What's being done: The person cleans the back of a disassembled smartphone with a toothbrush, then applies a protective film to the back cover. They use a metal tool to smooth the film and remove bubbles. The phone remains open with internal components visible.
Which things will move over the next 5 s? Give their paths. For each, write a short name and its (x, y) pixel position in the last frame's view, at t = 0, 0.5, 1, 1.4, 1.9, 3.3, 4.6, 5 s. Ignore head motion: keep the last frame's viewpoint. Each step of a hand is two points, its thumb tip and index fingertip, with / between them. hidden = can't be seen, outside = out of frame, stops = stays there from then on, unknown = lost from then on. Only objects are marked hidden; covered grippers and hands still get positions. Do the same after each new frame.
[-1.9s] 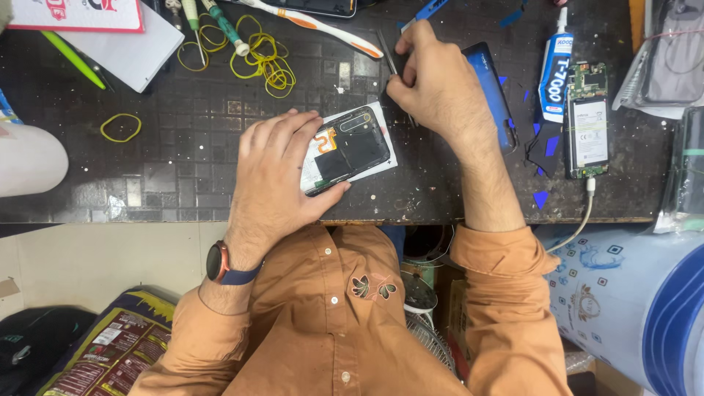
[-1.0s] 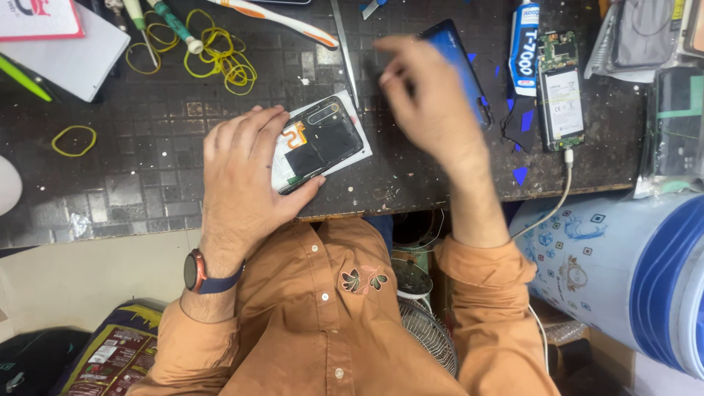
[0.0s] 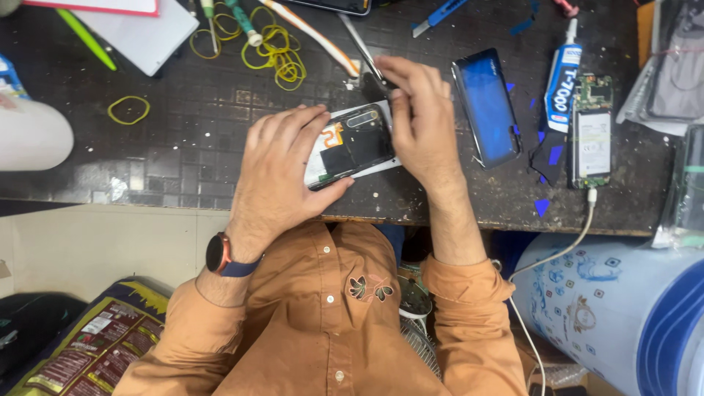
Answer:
opened black smartphone: (336, 150) (339, 151) (341, 148) (345, 160) (371, 169) (364, 169) (363, 169) (346, 172)
flat orange and white box: (340, 155) (340, 155) (340, 155) (342, 155) (367, 162) (359, 164) (352, 168) (352, 168)
metal tweezers: (366, 57) (360, 43) stops
left hand: (347, 184)/(324, 115) (347, 182)/(324, 118) (349, 181)/(328, 114) (355, 190)/(339, 125) (375, 205)/(375, 138) (338, 210)/(331, 165) (396, 356)/(420, 316) (331, 180)/(308, 182)
right hand: (396, 88)/(383, 62) (412, 61)/(418, 31) (406, 60)/(413, 1) (375, 173)/(406, 125) (392, 201)/(435, 165) (400, 199)/(438, 166) (401, 203)/(434, 173) (335, 94)/(346, 71)

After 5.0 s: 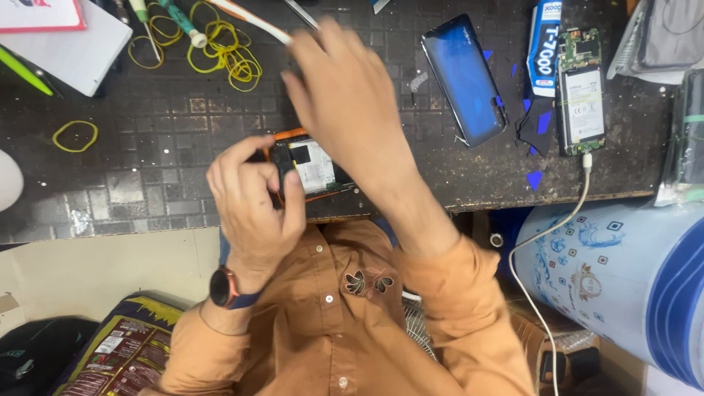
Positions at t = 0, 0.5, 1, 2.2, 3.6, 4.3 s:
opened black smartphone: (321, 163) (331, 158) (331, 158) (346, 161) (364, 160) (365, 161)
flat orange and white box: (317, 165) (317, 165) (317, 165) (346, 151) (370, 165) (371, 166)
white and orange toothbrush: (260, 23) (371, 116) (459, 190) (397, 228) (402, 230) (405, 226)
left hand: (301, 174)/(277, 179) (232, 174)/(251, 184) (321, 181)/(272, 149) (360, 193)/(344, 123) (377, 174)/(350, 107) (376, 173)/(353, 103)
right hand: (293, 82)/(299, 55) (256, 14)/outside (448, 195)/(464, 163) (398, 230)/(401, 185) (399, 239)/(397, 190) (399, 230)/(397, 172)

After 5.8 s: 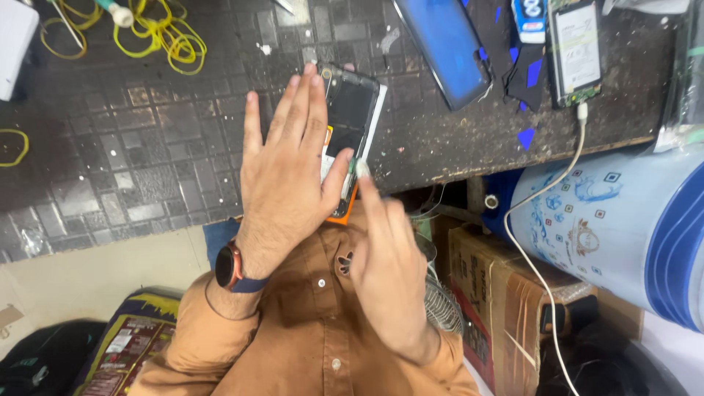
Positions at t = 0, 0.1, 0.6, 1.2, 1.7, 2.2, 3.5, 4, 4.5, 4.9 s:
opened black smartphone: (340, 139) (339, 139) (337, 136) (324, 131) (323, 128) stops
flat orange and white box: (344, 144) (344, 145) (342, 143) (330, 136) (329, 132) stops
white and orange toothbrush: (376, 220) (375, 233) (380, 212) (391, 198) (383, 220) (380, 219) (378, 202) (378, 212) (378, 221) (380, 220)
left hand: (347, 158)/(313, 81) (346, 153)/(310, 75) (345, 159)/(310, 82) (335, 148)/(284, 74) (332, 140)/(277, 70) stops
right hand: (372, 238)/(367, 172) (371, 241)/(363, 179) (373, 227)/(368, 164) (335, 211)/(386, 179) (380, 224)/(366, 180) (377, 219)/(352, 163) (373, 212)/(350, 157) (374, 225)/(356, 166) (374, 232)/(352, 169) (378, 231)/(355, 176)

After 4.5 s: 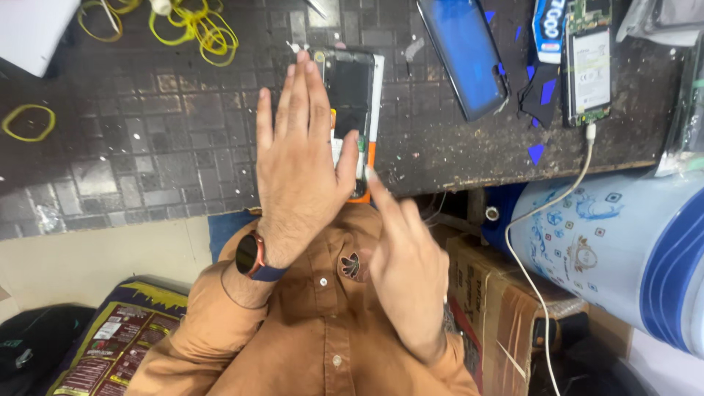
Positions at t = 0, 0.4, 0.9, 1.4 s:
white and orange toothbrush: (394, 220) (395, 219) (400, 209) (400, 180)
right hand: (388, 231)/(374, 167) (391, 231)/(375, 174) (395, 223)/(380, 164) (394, 185)/(380, 132)

